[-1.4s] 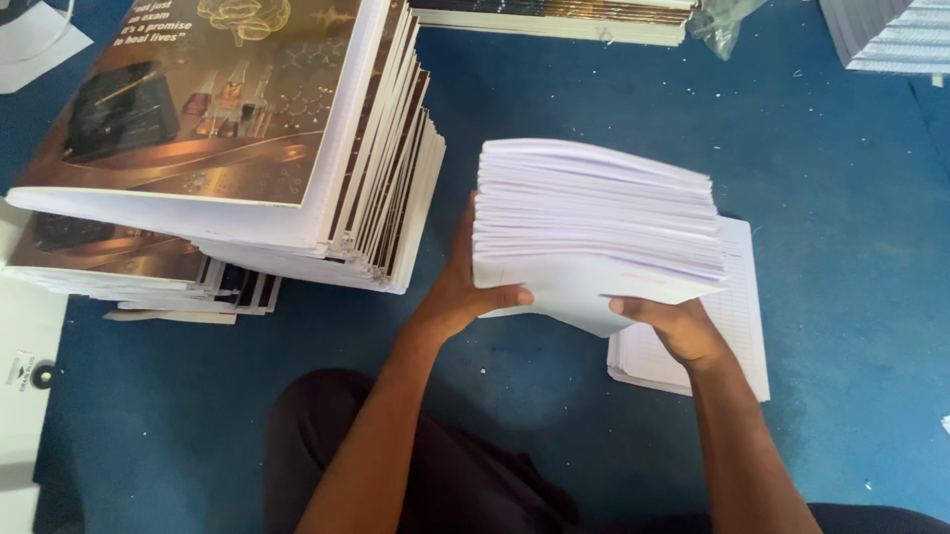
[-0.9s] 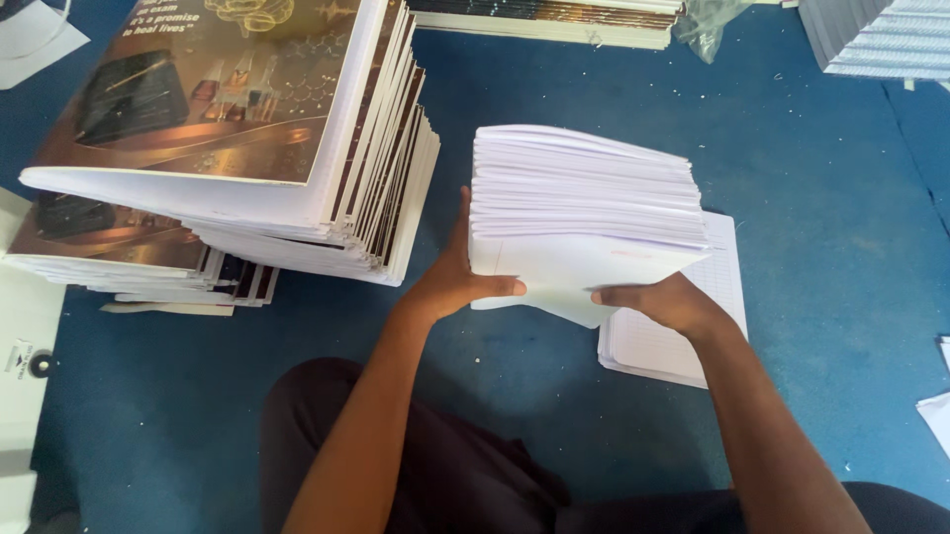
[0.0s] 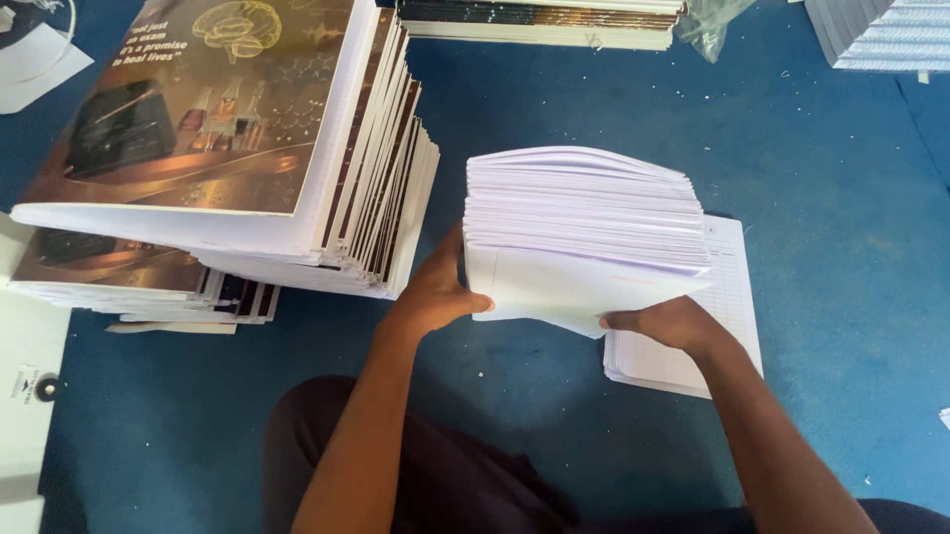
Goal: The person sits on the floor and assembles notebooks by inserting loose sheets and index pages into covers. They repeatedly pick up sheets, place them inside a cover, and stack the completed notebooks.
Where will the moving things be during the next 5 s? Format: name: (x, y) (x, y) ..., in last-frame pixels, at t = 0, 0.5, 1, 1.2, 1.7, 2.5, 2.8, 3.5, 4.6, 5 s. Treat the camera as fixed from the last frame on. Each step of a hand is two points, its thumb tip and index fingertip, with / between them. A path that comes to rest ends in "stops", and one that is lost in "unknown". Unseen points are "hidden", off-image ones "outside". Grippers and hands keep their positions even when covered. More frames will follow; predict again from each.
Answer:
thick stack of ruled white sheets: (582, 240) (574, 232) (645, 237) (710, 243) (893, 261) (911, 296) (909, 297) (884, 306) stops
left hand: (489, 308)/(475, 215) (499, 298)/(482, 224) (577, 305)/(561, 243) (651, 304)/(634, 251) (848, 298)/(792, 267) (868, 296)/(838, 294) (865, 296)/(842, 300) (857, 295)/(830, 302) (858, 297)/(816, 296) (861, 298)/(816, 295)
right hand: (602, 325)/(602, 279) (602, 311)/(619, 250) (711, 298)/(717, 243) (792, 292)/(784, 256) outside outside outside outside outside outside

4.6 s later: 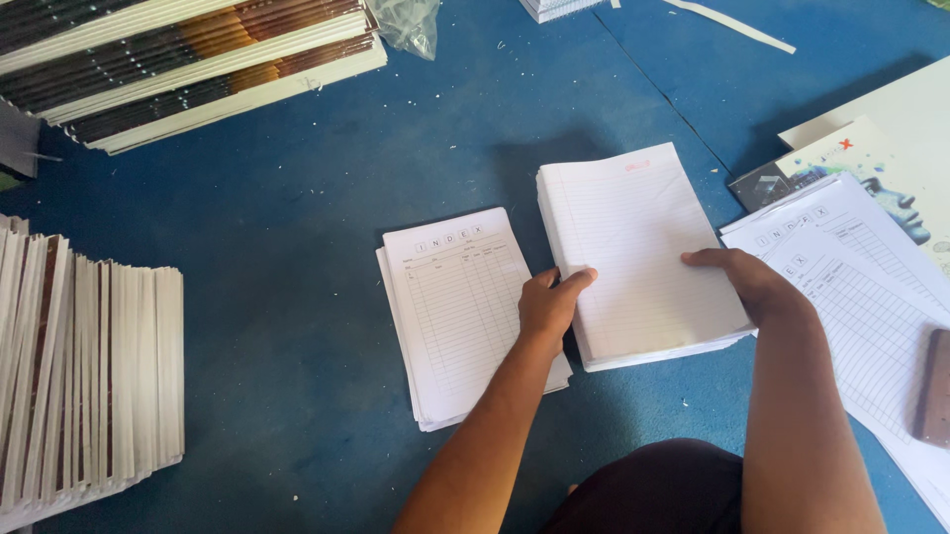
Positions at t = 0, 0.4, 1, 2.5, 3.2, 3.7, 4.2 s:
thick stack of ruled white sheets: (640, 255) (641, 254) (633, 255) (660, 261) stops
thin stack of index pages: (468, 313) (468, 313) (468, 313) (485, 321) stops
left hand: (592, 272)/(575, 274) (595, 271)/(575, 273) (599, 276)/(579, 285) (448, 357)/(430, 355) (446, 367)/(431, 344) (444, 371)/(433, 353) (448, 384)/(419, 352)
right hand: (688, 258)/(730, 264) (689, 258)/(714, 237) (640, 263)/(658, 255) (513, 327)/(545, 299) (518, 321)/(550, 306) (519, 322)/(547, 295) (518, 332)/(546, 297)

